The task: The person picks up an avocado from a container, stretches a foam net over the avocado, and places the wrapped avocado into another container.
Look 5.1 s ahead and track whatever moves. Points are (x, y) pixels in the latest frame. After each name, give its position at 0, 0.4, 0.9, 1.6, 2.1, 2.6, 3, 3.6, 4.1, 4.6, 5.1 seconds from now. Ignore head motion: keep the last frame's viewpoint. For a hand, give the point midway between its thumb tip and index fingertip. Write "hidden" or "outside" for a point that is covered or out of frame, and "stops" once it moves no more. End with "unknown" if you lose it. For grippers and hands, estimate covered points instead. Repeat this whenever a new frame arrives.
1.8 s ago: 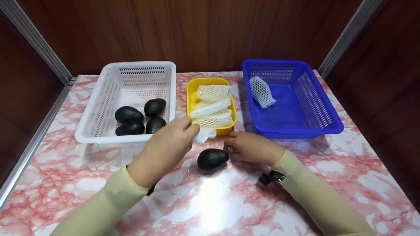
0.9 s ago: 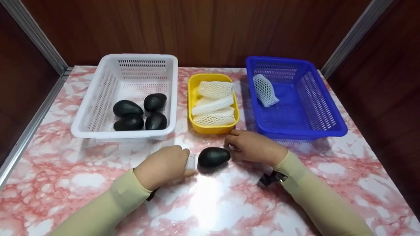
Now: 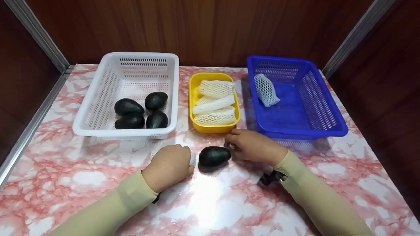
dark green avocado: (214, 157) (214, 157) (214, 157) (216, 157) (226, 154) (229, 155) (221, 148) (214, 153) stops
white foam net: (191, 161) (188, 164) (187, 164) (185, 165) (203, 155) (203, 155) (203, 156) (200, 156) (200, 155) (204, 153) (205, 152)
left hand: (186, 163) (190, 156) (192, 157) (186, 155) (210, 151) (208, 152) (208, 151) (210, 149) (207, 151) (214, 152) (215, 151)
right hand: (231, 148) (231, 148) (224, 142) (218, 154) (230, 152) (232, 153) (222, 146) (214, 151) (214, 150) (218, 151) (221, 150)

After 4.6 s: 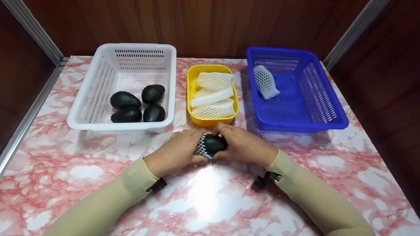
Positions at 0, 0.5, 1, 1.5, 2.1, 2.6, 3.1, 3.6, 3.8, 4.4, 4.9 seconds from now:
white foam net: (202, 146) (204, 146) (204, 142) (206, 142) (207, 144) (209, 146) (209, 146) (210, 146) (208, 146) (212, 146) (213, 148)
right hand: (217, 144) (219, 144) (221, 140) (221, 139) (223, 142) (227, 142) (228, 143) (228, 142) (229, 143) (231, 140) (236, 143)

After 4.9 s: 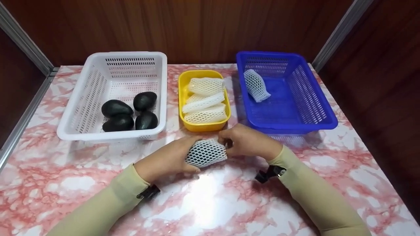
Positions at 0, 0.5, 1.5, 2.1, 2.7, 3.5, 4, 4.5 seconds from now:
dark green avocado: (205, 153) (205, 155) (203, 155) (203, 150) (219, 123) (204, 136) (200, 142) (238, 92)
white foam net: (206, 153) (207, 155) (202, 156) (201, 150) (220, 124) (205, 137) (198, 142) (238, 92)
left hand: (207, 152) (206, 152) (185, 162) stops
right hand: (229, 147) (220, 133) (207, 155) (204, 148) (224, 118) (210, 135) (207, 143) (249, 90)

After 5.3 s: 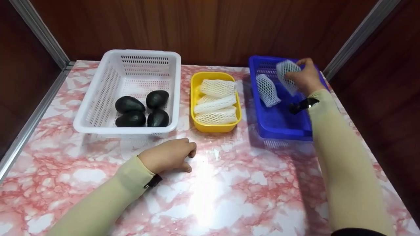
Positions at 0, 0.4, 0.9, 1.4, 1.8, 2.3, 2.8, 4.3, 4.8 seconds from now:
dark green avocado: (289, 75) (281, 87) (277, 83) (285, 89) stops
white foam net: (289, 76) (281, 87) (277, 83) (286, 90) stops
left hand: (193, 162) (194, 163) (194, 163) (194, 163) (193, 163) (194, 162) (194, 163) (168, 88) (170, 98)
right hand: (292, 69) (283, 80) (280, 79) (277, 68) (256, 73) (222, 148) (221, 164) (220, 167) (221, 168)

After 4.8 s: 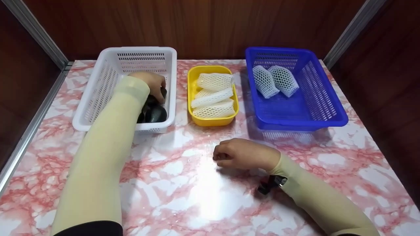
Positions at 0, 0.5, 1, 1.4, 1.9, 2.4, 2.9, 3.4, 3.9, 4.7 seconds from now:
dark green avocado: (157, 95) (157, 95) (157, 95) (158, 94) (165, 64) (210, 135) (220, 156) (220, 158) (219, 156) (216, 155)
left hand: (167, 94) (167, 95) (167, 97) (167, 95) (175, 66) (221, 136) (228, 159) (227, 161) (231, 157) (225, 75)
right hand: (219, 161) (219, 161) (219, 161) (227, 155) (230, 150) (233, 148) stops

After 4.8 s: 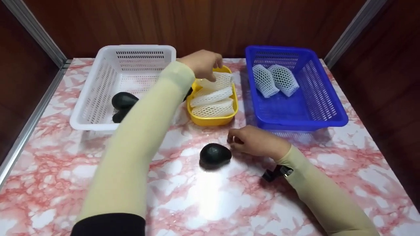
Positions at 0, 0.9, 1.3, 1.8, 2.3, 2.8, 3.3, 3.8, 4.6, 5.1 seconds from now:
dark green avocado: (215, 155) (215, 155) (215, 155) (214, 154) (214, 155) (218, 152) (220, 151) (223, 148) stops
white foam net: (217, 81) (221, 78) (213, 68) (212, 62) (198, 112) (196, 150) (197, 147) (196, 151) (188, 155) (185, 155)
left hand: (223, 73) (220, 74) (213, 65) (210, 60) (188, 110) (188, 152) (198, 153) (200, 148) (193, 145) (189, 145)
right hand: (232, 143) (226, 139) (226, 140) (222, 146) (219, 151) (221, 151) (223, 152) (226, 148) stops

